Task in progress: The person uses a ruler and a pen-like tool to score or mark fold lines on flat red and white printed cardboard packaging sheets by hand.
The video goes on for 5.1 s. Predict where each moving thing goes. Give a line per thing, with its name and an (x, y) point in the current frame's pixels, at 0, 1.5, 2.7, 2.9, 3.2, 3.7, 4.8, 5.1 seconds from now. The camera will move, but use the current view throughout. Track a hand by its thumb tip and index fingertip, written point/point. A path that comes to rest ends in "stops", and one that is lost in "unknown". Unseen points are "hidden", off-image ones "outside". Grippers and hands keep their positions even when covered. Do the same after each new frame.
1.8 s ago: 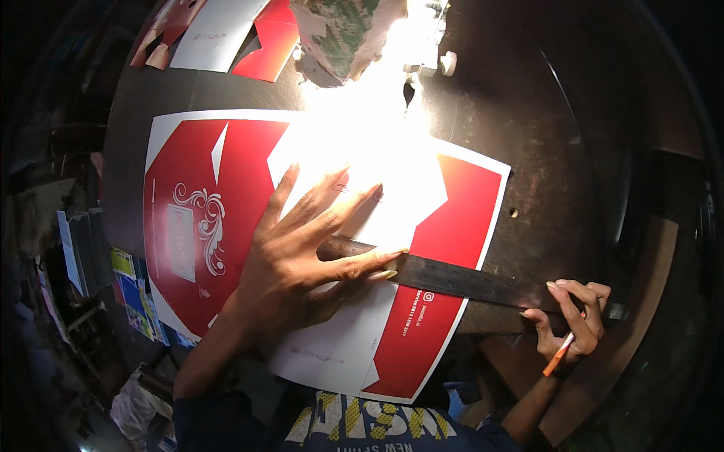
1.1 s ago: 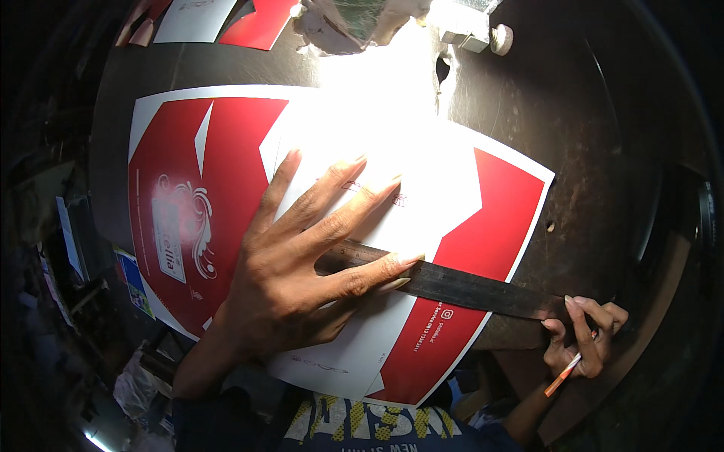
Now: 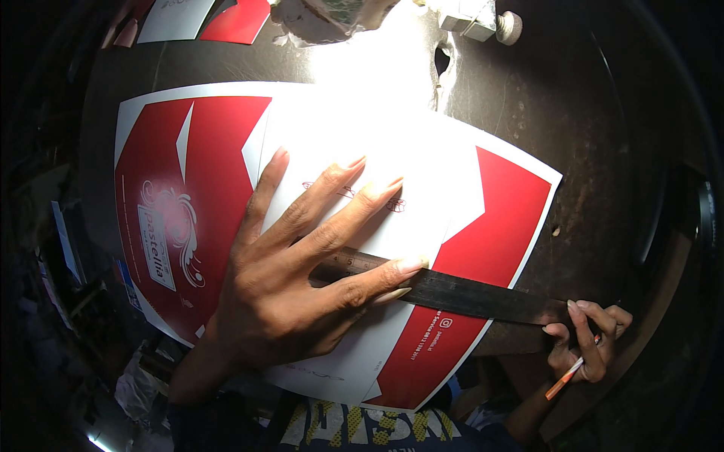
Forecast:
red and white printed cardboard sheet: (322, 232) (322, 232) (322, 232) (322, 232) (322, 232) (322, 232) (303, 229) (299, 156)
steel ruler: (481, 298) (466, 301) (457, 297) (455, 297) (453, 296) (449, 303) (447, 286) (473, 247)
orange and white pen: (567, 376) (568, 374) (587, 300) (587, 311) (586, 312) (576, 310) (593, 341) (601, 344)
left hand: (381, 294)/(404, 270) (360, 280)/(379, 263) (336, 264)/(363, 254) (332, 263)/(361, 255) (330, 263)/(360, 254) (331, 269)/(357, 261) (237, 253)/(223, 182) (212, 147)/(204, 76)
right hand: (546, 325)/(572, 306) (530, 327)/(566, 300) (491, 295)/(535, 291) (486, 298)/(529, 296) (487, 299)/(521, 296) (481, 298)/(524, 297) (556, 333)/(586, 328) (592, 303)/(603, 315)

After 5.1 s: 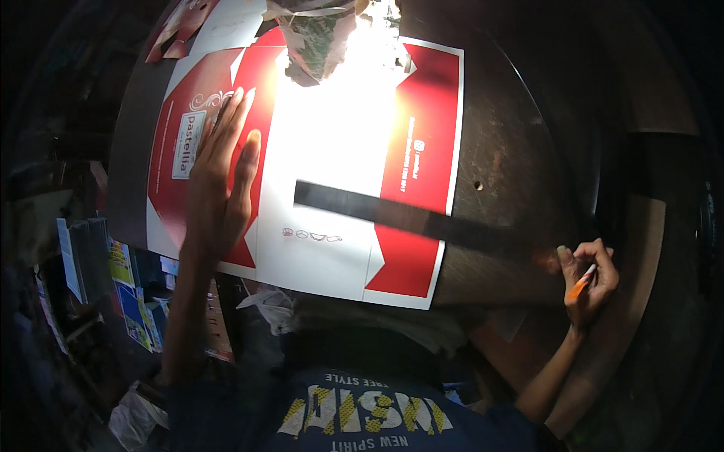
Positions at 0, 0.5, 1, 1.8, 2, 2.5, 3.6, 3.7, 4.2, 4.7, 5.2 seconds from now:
steel ruler: (447, 228) (447, 273) (438, 275) (434, 275) (433, 276) (432, 276) (429, 278) (429, 278) (428, 280) (427, 279) (458, 239)
orange and white pen: (583, 282) (531, 335) (536, 341) (533, 342) (533, 342) (534, 342) (520, 238) (523, 236) (522, 239) (528, 260) (571, 270)
left hand: (255, 148)/(247, 102) (347, 276)/(363, 253) (352, 279)/(364, 257) (349, 278)/(360, 257) (347, 279)/(359, 257) (346, 277)/(358, 257) (337, 269)/(349, 251) unknown
right hand: (560, 249)/(576, 258) (490, 296)/(520, 265) (500, 295)/(518, 273) (505, 294)/(520, 273) (505, 294)/(519, 273) (506, 296)/(519, 273) (448, 261)/(475, 245) (450, 260)/(473, 243) (446, 262)/(477, 246) (439, 261)/(464, 252) (558, 271)/(563, 249)

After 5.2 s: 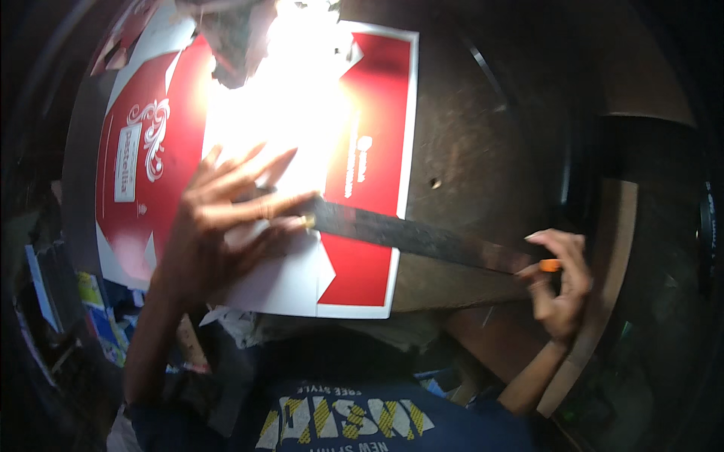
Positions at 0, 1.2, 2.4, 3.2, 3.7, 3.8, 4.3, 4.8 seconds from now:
red and white printed cardboard sheet: (255, 169) (243, 282) (251, 287) stops
steel ruler: (424, 240) (455, 159) stops
long black ruler: (498, 96) (528, 84) (322, 234) (289, 215) (289, 214) (289, 215) (294, 229) (300, 230)
orange and white pen: (551, 266) (591, 197) (461, 384) (450, 380) (452, 381) (451, 381) (451, 383) (452, 387)
left hand: (290, 230)/(297, 190) (317, 254)/(230, 154) (316, 237)/(221, 137) (296, 234)/(198, 143) (298, 234)/(199, 140) (298, 236)/(199, 142) (312, 261)/(202, 132) unknown
right hand: (536, 267)/(541, 243) (593, 207)/(601, 186) (422, 351)/(455, 315) (428, 342)/(436, 312) (431, 342)/(440, 313) (431, 343)/(439, 314) (428, 348)/(436, 316) (423, 347)/(436, 317)

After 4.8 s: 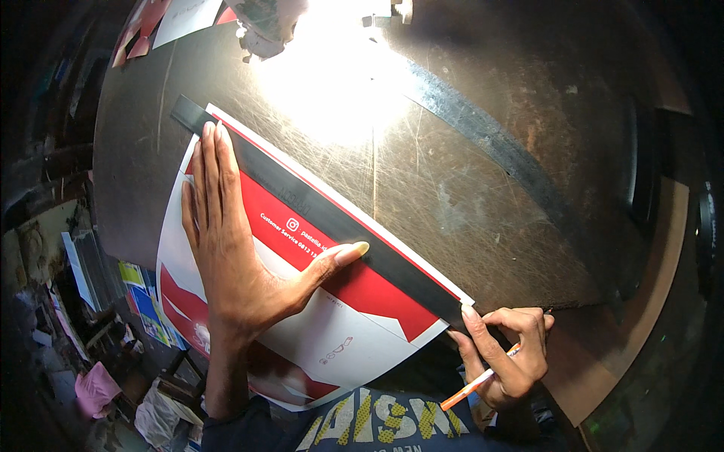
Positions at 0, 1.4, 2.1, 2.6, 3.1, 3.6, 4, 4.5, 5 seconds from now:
long black ruler: (330, 220) (331, 218) (314, 204) (309, 196) (304, 192) (299, 188) (318, 209) (323, 212) (328, 215)
orange and white pen: (475, 383) (476, 384) (547, 372) (410, 106) (383, 92) (397, 111) (558, 254) (530, 280) (622, 273)
right hand: (453, 339)/(466, 310) (458, 341)/(460, 314) (497, 337)/(511, 294) (341, 150)/(343, 124) (310, 142)/(316, 121) (320, 147)/(318, 128) (475, 260)/(510, 226) (454, 280)/(483, 264) (608, 283)/(587, 265)

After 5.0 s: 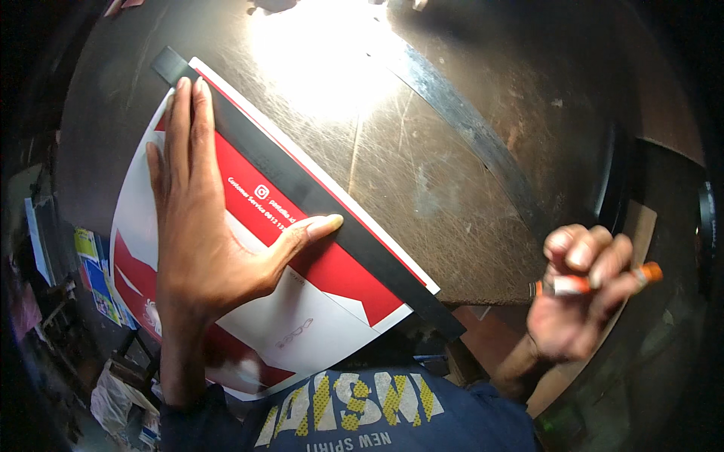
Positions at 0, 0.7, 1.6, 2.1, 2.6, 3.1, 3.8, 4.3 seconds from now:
long black ruler: (308, 192) (299, 177) (250, 182) (280, 189) (317, 195) (302, 186) (315, 192) hidden
orange and white pen: (594, 281) (553, 313) (255, 28) (394, 147) (519, 353) (508, 329) (511, 352) (513, 339)
left hand: (302, 218)/(206, 85) (343, 235)/(209, 100) (350, 227)/(213, 93) (335, 219)/(207, 94) (307, 217)/(206, 87) (331, 229)/(197, 95) (309, 219)/(205, 87) unknown
right hand: (581, 288)/(560, 271) (548, 313)/(503, 294) (213, 48)/(211, 47) (334, 166)/(340, 161) (463, 323)/(461, 317) (444, 319)/(452, 312) (448, 324)/(452, 314) (446, 317)/(453, 309)

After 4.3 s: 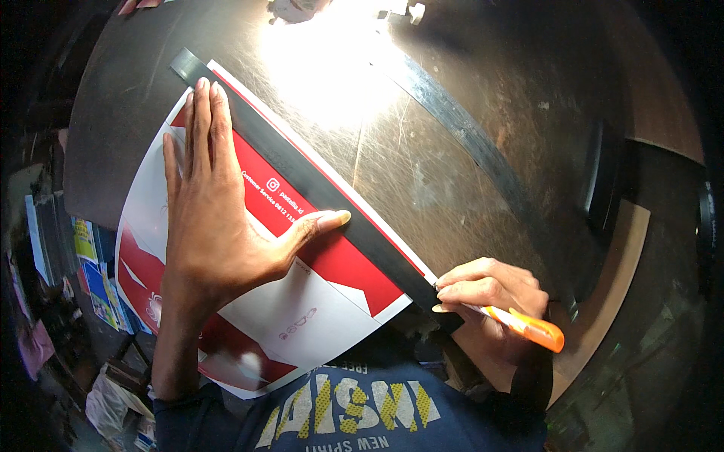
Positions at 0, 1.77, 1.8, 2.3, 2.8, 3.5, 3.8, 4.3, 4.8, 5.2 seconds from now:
red and white printed cardboard sheet: (251, 249) (251, 249) (251, 249) (248, 237) (263, 170) (247, 179) (293, 210) (300, 202) (312, 179) (312, 179)
steel ruler: (481, 149) (481, 149) (481, 149) (481, 149) (481, 149) (508, 128) (524, 118) (493, 105) (509, 98) (523, 92)
long black ruler: hidden (322, 185) (322, 186) (327, 246) (559, 77) (559, 77) (559, 77) hidden hidden hidden
orange and white pen: (507, 318) (500, 335) (503, 336) (437, 341) (579, 240) (564, 290) (567, 256) (539, 270) (567, 268) (551, 247)
right hand: (443, 301)/(449, 291) (446, 297)/(455, 296) (451, 299)/(460, 297) (439, 334)/(454, 301) (561, 212)/(595, 186) (556, 260)/(559, 274) (554, 242)/(580, 232) (536, 244)/(559, 233) (562, 242)/(569, 247) (539, 223)/(553, 243)

